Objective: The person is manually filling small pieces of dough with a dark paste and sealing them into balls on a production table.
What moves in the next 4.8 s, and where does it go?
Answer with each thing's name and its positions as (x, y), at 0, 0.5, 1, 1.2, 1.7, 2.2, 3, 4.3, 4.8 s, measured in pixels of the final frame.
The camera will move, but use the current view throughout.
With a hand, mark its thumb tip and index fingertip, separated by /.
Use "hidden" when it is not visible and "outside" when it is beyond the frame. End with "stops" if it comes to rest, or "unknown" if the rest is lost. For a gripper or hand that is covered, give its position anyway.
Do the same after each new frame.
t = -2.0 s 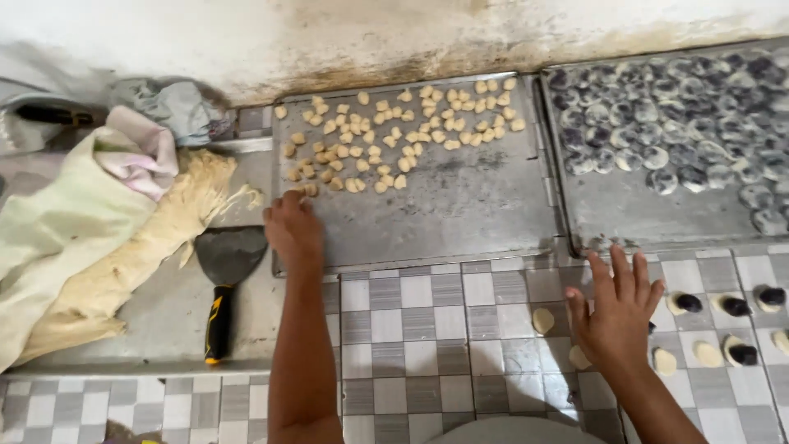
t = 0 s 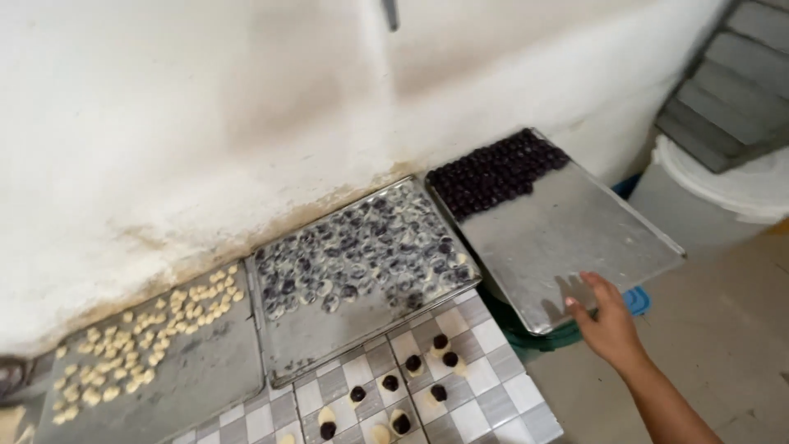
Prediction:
handful of dark paste balls: hidden hidden (513, 194) (512, 197) (516, 205) (504, 207) (518, 201) (495, 213) (511, 287)
right hand: (572, 303)/(583, 276) (539, 206)/(551, 193) (512, 198)/(514, 191) (508, 203)/(508, 188) (507, 211)/(506, 190) (504, 217)/(496, 196) (507, 196)/(509, 194) unknown

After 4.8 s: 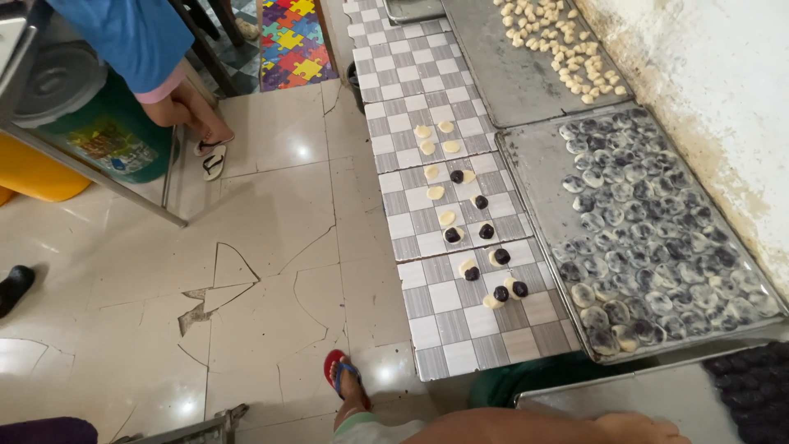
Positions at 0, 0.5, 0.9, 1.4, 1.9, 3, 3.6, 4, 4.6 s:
handful of dark paste balls: (572, 392) (439, 357) (326, 328) (304, 236) (361, 182) (379, 161) (402, 167) (390, 153) (381, 147)
left hand: outside (522, 362)/(532, 382) (337, 284)/(349, 310) (296, 201)/(314, 225) (369, 162)/(387, 173) (385, 161)/(399, 154) (425, 154)/(428, 163) (399, 144)/(413, 145) (385, 140)/(402, 139)

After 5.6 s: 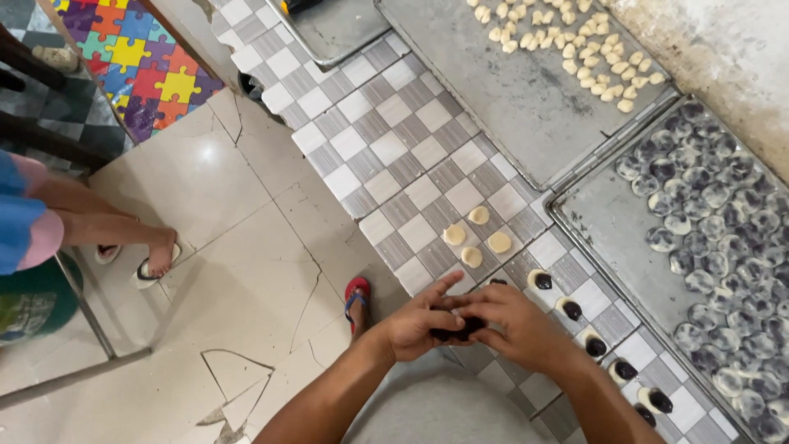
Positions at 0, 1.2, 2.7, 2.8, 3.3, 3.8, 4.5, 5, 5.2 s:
handful of dark paste balls: (455, 326) (426, 286) (465, 237) (463, 239) (452, 229) (431, 215) hidden hidden hidden
small dough disc: (454, 234) (454, 234) hidden hidden hidden hidden hidden (402, 225) (390, 199)
left hand: (461, 323)/(466, 275) (450, 268)/(449, 258) (467, 237)/(471, 207) (464, 239)/(463, 206) (451, 223)/(450, 200) (437, 222)/(431, 198) (407, 224)/(414, 198) (382, 229)/(393, 216) (367, 206)/(371, 191)
right hand: (470, 335)/(453, 316) (472, 268)/(466, 258) (466, 235)/(461, 221) (470, 237)/(465, 225) (480, 228)/(480, 212) (473, 225)/(473, 200) (456, 253)/(463, 242) (405, 243)/(412, 193) (386, 213)/(386, 185)

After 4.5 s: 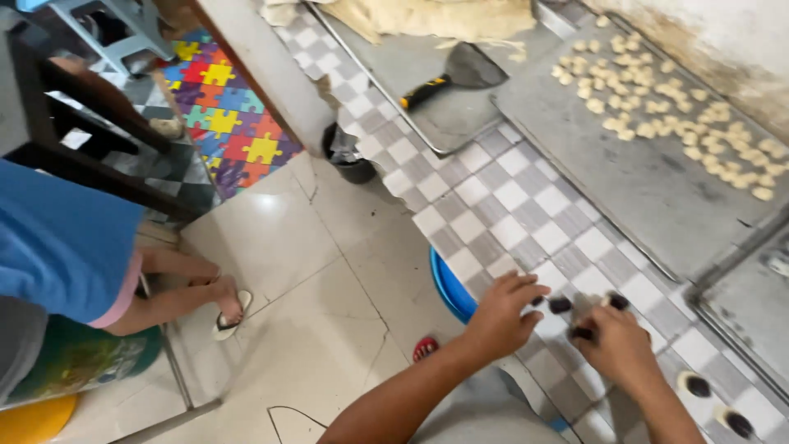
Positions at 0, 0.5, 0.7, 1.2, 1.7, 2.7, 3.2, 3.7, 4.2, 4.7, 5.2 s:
small dough disc: hidden (544, 321) (535, 296) (560, 292) (569, 299) (563, 284) (517, 240) (501, 218) (508, 221) (511, 214) (506, 219)
left hand: (540, 315)/(549, 290) (534, 329)/(543, 315) (523, 307)/(526, 292) (537, 306)/(548, 291) (550, 305)/(560, 297) (557, 291)/(552, 280) (520, 245)/(519, 234) (482, 233)/(490, 190) (460, 208)/(467, 178) (465, 203)/(473, 178) (466, 198)/(475, 175)
right hand: (576, 340)/(582, 328) (548, 340)/(556, 289) (532, 310)/(528, 280) (565, 293)/(571, 276) (570, 300)/(578, 284) (583, 292)/(582, 258) (537, 257)/(528, 226) (503, 230)/(505, 211) (503, 227)/(508, 211) (506, 223)/(512, 215) (500, 224)/(509, 216)

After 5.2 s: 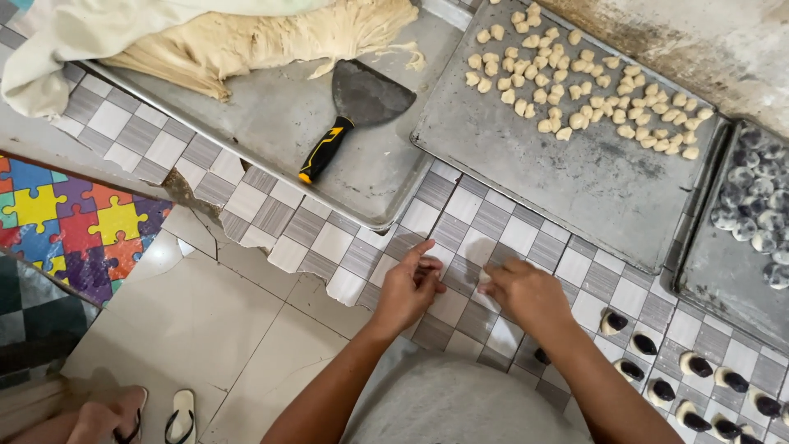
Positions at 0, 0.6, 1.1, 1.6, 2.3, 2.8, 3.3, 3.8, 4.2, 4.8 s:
small dough disc: (613, 322) (613, 322) (613, 322) (613, 322) (613, 322) (616, 325) (615, 332) (650, 313) (654, 320) (677, 330)
left hand: (435, 276)/(431, 241) (432, 276)/(429, 241) (433, 277)/(430, 244) (435, 277)/(428, 245) (568, 329)/(564, 293) (607, 339)/(613, 309) (619, 349)/(630, 328) (658, 321)/(656, 303) (655, 329)/(658, 306) (672, 331)/(671, 314)
right hand: (481, 290)/(485, 274) (486, 253)/(491, 218) (484, 283)/(490, 270) (494, 295)/(490, 283) (693, 311)/(690, 304) (626, 324)/(615, 315) (607, 347)/(614, 332) (643, 319)/(646, 301) (661, 327)/(660, 314) (682, 345)/(715, 303)

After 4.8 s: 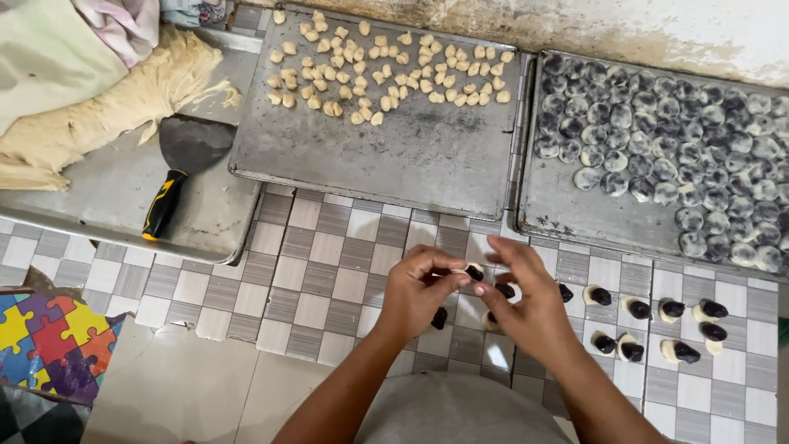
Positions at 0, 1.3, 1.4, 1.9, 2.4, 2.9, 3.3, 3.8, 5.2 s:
small dough disc: (472, 274) (466, 272) (467, 269) (466, 269) (464, 269) (459, 270) (459, 274) (612, 186) hidden
left hand: (466, 276)/(463, 261) (431, 260)/(426, 244) (417, 255)/(416, 240) (413, 256)/(414, 241) (412, 255)/(414, 241) (410, 255)/(413, 240) (410, 259)/(412, 242) (412, 258)/(412, 242) (518, 303)/(516, 276)
right hand: (479, 286)/(488, 239) (473, 278)/(474, 274) (465, 279)/(475, 260) (448, 256)/(460, 218) (459, 264)/(471, 215) (460, 278)/(462, 267) (465, 290)/(463, 276) (611, 171)/(605, 166) (525, 294)/(525, 275)

